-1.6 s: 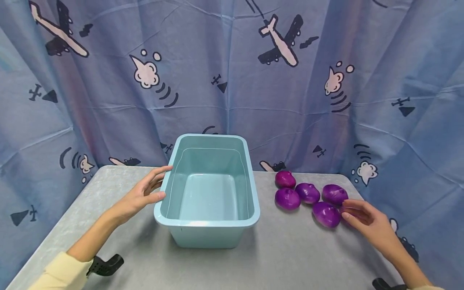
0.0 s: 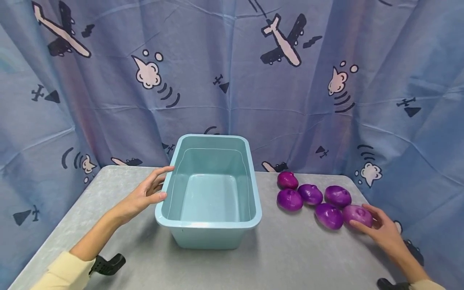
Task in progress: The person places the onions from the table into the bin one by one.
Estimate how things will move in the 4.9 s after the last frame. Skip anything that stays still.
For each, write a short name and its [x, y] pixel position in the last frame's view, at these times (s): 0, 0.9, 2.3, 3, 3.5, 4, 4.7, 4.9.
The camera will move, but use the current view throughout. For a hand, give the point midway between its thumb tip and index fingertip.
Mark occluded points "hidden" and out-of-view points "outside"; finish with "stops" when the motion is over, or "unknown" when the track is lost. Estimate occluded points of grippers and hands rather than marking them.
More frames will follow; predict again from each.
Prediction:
pale purple onion: [357, 217] [367, 207] [294, 167] [265, 160] [248, 162] [208, 214] stops
left hand: [179, 179] [180, 176] [182, 170] stops
right hand: [366, 211] [374, 201] [303, 162] [274, 156] [257, 157] [279, 166] [312, 182] [317, 186]

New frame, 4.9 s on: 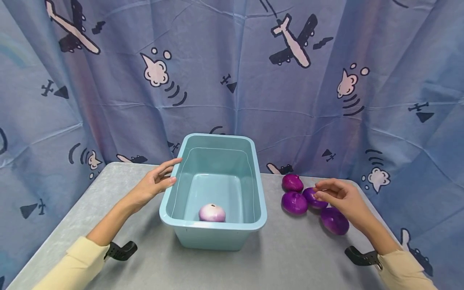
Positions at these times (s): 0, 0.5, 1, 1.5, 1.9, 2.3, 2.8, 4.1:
purple onion: [334, 221] [334, 221] [334, 221] [334, 220] [334, 220] [335, 218] [336, 208] [314, 181]
right hand: [324, 190] [347, 205] [357, 213] [344, 214] [340, 215] [341, 214] [342, 204] [322, 177]

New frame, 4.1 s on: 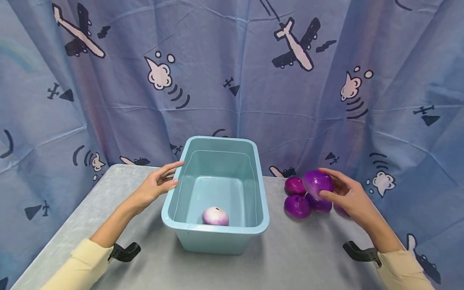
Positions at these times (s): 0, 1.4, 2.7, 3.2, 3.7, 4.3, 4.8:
purple onion: [318, 184] [257, 165] [227, 218] stops
right hand: [326, 180] [265, 163] [297, 171] [327, 177] [355, 185] [361, 193] [361, 199]

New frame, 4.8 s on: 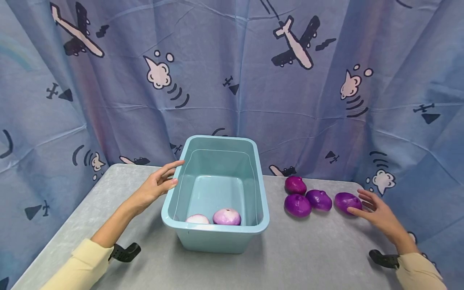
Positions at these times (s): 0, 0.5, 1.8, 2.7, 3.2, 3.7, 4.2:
purple onion: [348, 204] [348, 204] [354, 195] [331, 185] [313, 180] [296, 172] [276, 168]
right hand: [361, 198] [354, 197] [359, 191] [337, 182] [319, 176] [302, 168] [282, 164]

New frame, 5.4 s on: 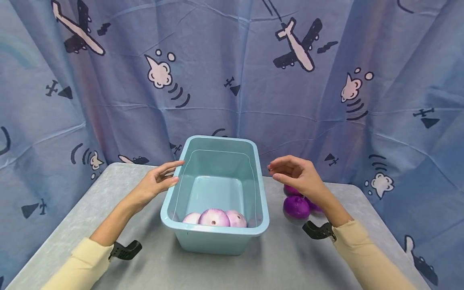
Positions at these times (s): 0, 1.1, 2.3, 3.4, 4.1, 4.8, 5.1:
purple onion: [316, 206] [316, 206] [316, 206] [318, 201] [326, 197] [322, 190] [312, 186]
right hand: [280, 172] [335, 190] [334, 198] [324, 198] [333, 195] [330, 187] [320, 183]

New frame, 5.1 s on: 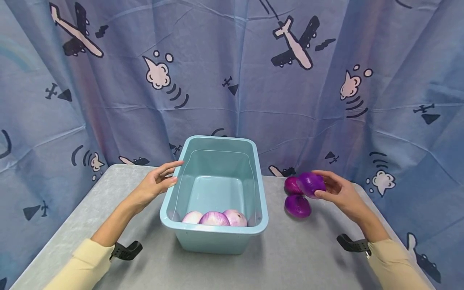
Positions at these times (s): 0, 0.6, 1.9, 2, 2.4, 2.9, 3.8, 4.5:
purple onion: [311, 184] [284, 170] [204, 201] stops
right hand: [320, 181] [294, 167] [262, 165] [265, 166] [282, 170] [300, 180] [317, 193] [312, 202]

